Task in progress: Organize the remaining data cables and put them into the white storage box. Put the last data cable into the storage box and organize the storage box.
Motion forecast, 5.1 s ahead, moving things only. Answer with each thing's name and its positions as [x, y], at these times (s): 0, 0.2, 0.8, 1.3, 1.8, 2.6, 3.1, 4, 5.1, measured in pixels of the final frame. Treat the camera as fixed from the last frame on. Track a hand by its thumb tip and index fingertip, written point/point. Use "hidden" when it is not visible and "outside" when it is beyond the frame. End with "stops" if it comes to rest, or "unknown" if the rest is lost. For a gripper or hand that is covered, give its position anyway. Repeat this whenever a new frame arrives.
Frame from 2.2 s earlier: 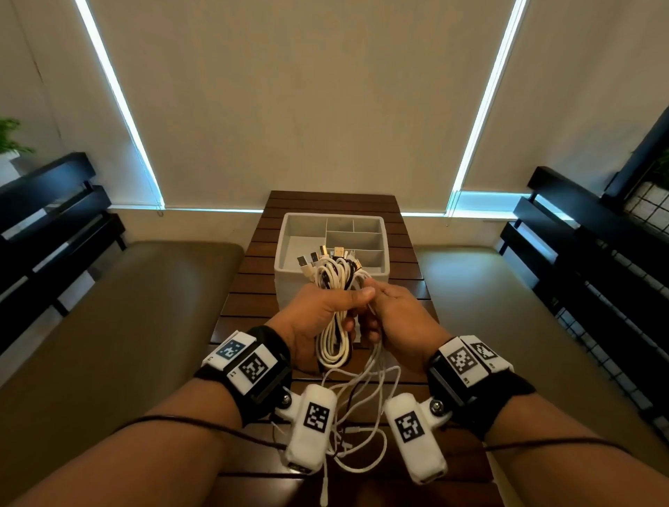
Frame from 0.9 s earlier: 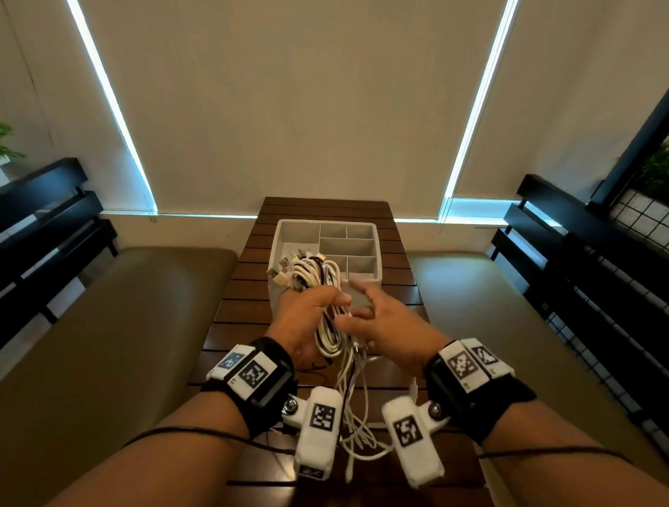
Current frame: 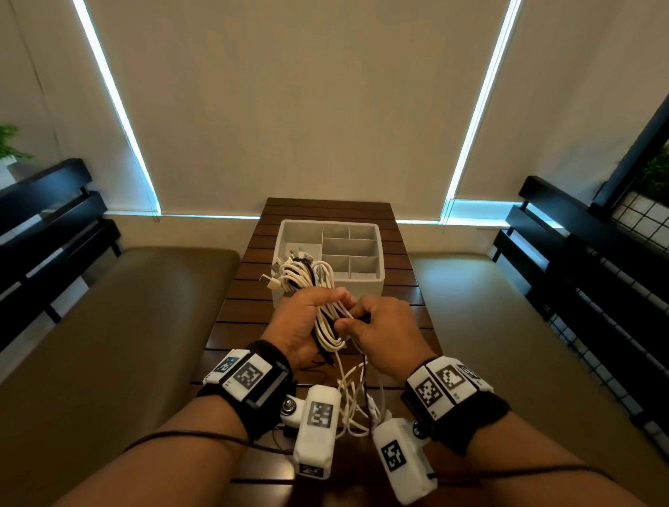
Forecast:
bundle of white and black data cables: [319, 297] [317, 301] [330, 294] [337, 294] [332, 305] [328, 309] [330, 290] [340, 297] [322, 289]
left hand: [345, 293]/[347, 297] [341, 282]/[333, 294] [357, 289]/[358, 272] [371, 303]/[370, 295] [357, 291]/[355, 296] [366, 307]/[364, 301] [360, 284]/[360, 261] [367, 300]/[374, 274] [353, 279]/[355, 284]
right hand: [335, 320]/[346, 321] [334, 325]/[359, 320] [331, 357]/[324, 339] [339, 358]/[322, 329] [362, 288]/[355, 278] [343, 295]/[349, 281] [329, 349]/[322, 331] [330, 354]/[316, 330] [329, 339]/[350, 297]

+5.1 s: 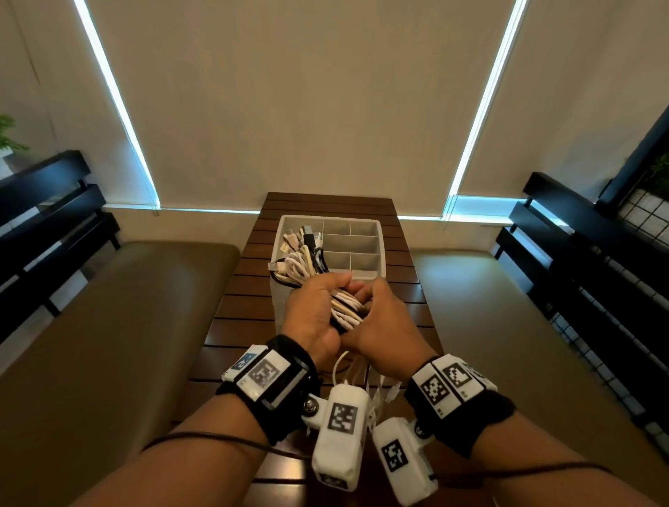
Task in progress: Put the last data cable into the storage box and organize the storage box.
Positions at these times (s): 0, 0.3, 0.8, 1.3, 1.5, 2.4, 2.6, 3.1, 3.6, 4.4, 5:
bundle of white and black data cables: [322, 287] [315, 289] [309, 300] [299, 304] [283, 295] [286, 316] [282, 306] [245, 281] [240, 300] [282, 292] [272, 285]
left hand: [354, 277]/[356, 283] [336, 269]/[330, 279] [334, 294]/[316, 299] [320, 298]/[306, 304] [308, 283]/[293, 292] [307, 301]/[299, 313] [301, 283]/[294, 296] [261, 249]/[253, 271] [258, 273]/[252, 290] [304, 284]/[299, 289] [299, 271]/[284, 279]
right hand: [329, 339]/[351, 296] [341, 346]/[345, 322] [340, 374]/[356, 367] [335, 346]/[331, 351] [337, 351]/[331, 354] [333, 384]/[334, 377] [326, 377]/[370, 351] [286, 431]/[285, 419] [346, 403]/[344, 410] [275, 357]/[291, 292] [310, 349]/[325, 342]

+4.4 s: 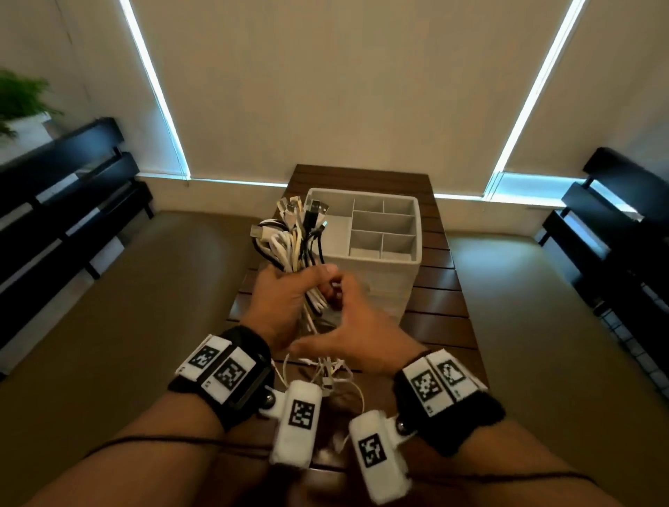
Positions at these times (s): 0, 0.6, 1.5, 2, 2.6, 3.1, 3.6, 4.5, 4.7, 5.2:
bundle of white and black data cables: [305, 274] [294, 267] [313, 277] [313, 280] [313, 268] [304, 262] [311, 263] [314, 265] [336, 258] [345, 262]
left hand: [330, 266]/[325, 272] [325, 253]/[308, 261] [346, 286]/[354, 280] [341, 309]/[343, 300] [328, 302]/[326, 308] [319, 290]/[319, 290] [324, 290]/[321, 298] [333, 279]/[330, 283] [352, 273]/[355, 262] [370, 277]/[373, 260]
right hand: [296, 346]/[316, 274] [335, 341]/[352, 333] [340, 283]/[350, 258] [332, 280]/[349, 245] [338, 283]/[336, 272] [354, 272]/[356, 256] [348, 281]/[353, 267] [341, 264]/[366, 254] [305, 328]/[311, 292] [315, 323]/[308, 295]

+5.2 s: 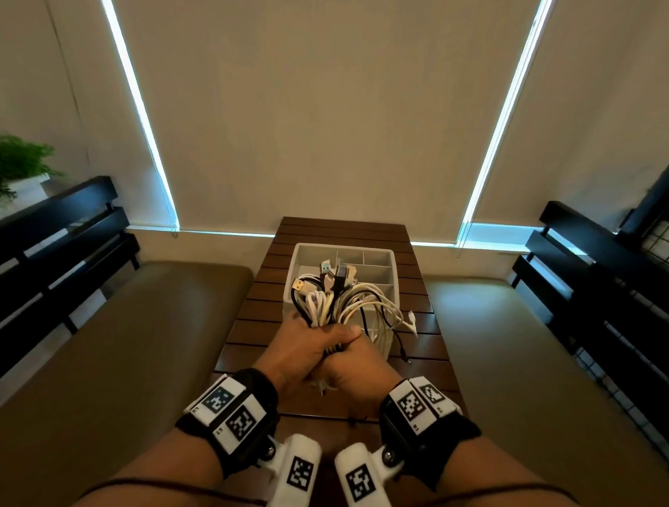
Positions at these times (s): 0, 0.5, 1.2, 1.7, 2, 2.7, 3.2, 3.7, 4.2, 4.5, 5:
bundle of white and black data cables: [329, 314] [335, 311] [306, 314] [296, 313] [299, 313] [322, 328] [331, 323] [333, 317] [332, 309] [333, 313] [333, 329]
left hand: [352, 327]/[353, 311] [362, 329]/[364, 323] [328, 331]/[327, 317] [318, 324]/[314, 318] [319, 305]/[312, 317] [346, 319]/[350, 321] [356, 341]/[363, 322] [362, 321]/[366, 303] [361, 315]/[362, 307] [370, 324]/[367, 316] [365, 342]/[372, 317]
right hand: [304, 371]/[296, 345] [306, 365]/[303, 353] [341, 311]/[357, 274] [329, 300]/[337, 310] [338, 300]/[337, 321] [342, 311]/[338, 334] [338, 309]/[349, 333] [347, 288]/[353, 296] [329, 374]/[315, 343] [326, 369]/[313, 345] [333, 397]/[315, 356]

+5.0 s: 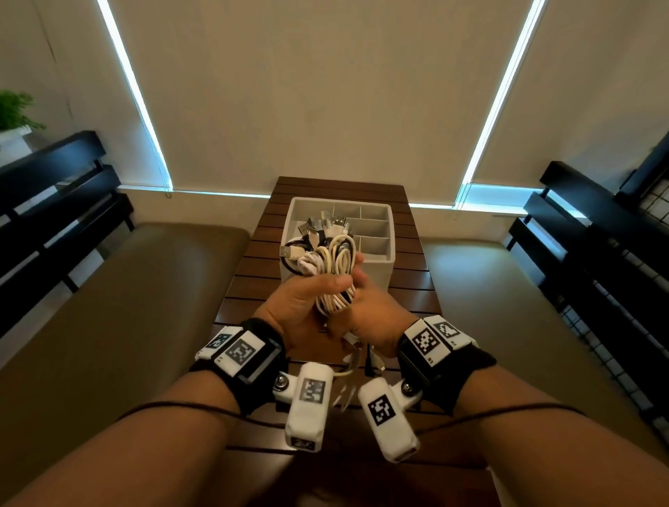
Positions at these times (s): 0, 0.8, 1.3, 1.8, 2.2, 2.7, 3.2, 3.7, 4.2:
bundle of white and black data cables: [329, 270] [335, 262] [303, 266] [297, 248] [293, 238] [309, 251] [303, 271] [314, 279] [321, 284]
left hand: [360, 278]/[368, 259] [392, 274]/[368, 272] [337, 262]/[335, 261] [319, 242]/[312, 245] [317, 237]/[309, 237] [337, 275]/[335, 261] [329, 281]/[328, 279] [335, 286]/[335, 285] [346, 303]/[356, 286]
right hand: [329, 333]/[312, 297] [334, 325]/[339, 316] [316, 332]/[320, 286] [324, 325]/[325, 306] [319, 321]/[318, 305] [338, 283]/[315, 359] [325, 301]/[324, 304] [347, 274]/[333, 285] [338, 265]/[331, 281]

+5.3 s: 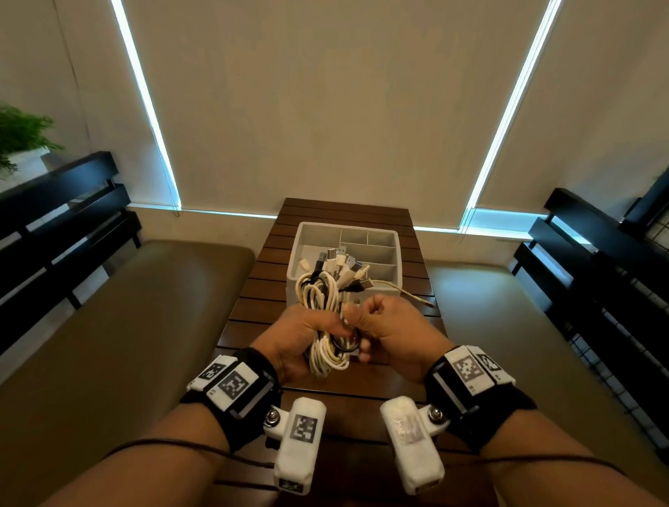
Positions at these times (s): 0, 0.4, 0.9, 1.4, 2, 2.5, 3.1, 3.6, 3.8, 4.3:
bundle of white and black data cables: [328, 312] [328, 315] [335, 319] [348, 319] [321, 319] [311, 311] [316, 310] [322, 306] [326, 307] [305, 290]
left hand: [350, 337]/[360, 325] [343, 344]/[356, 324] [357, 350]/[361, 327] [374, 349]/[371, 316] [341, 343]/[341, 335] [331, 337]/[338, 326] [339, 331]/[338, 323] [346, 330]/[351, 312] [351, 334]/[355, 310] [333, 308]/[318, 294]
right hand: [342, 309]/[355, 317] [346, 336]/[355, 313] [348, 328]/[350, 310] [360, 339]/[353, 314] [376, 303]/[388, 272] [360, 295]/[353, 312] [355, 311]/[356, 317] [343, 308]/[349, 300] [341, 309]/[352, 299] [330, 366]/[329, 338]

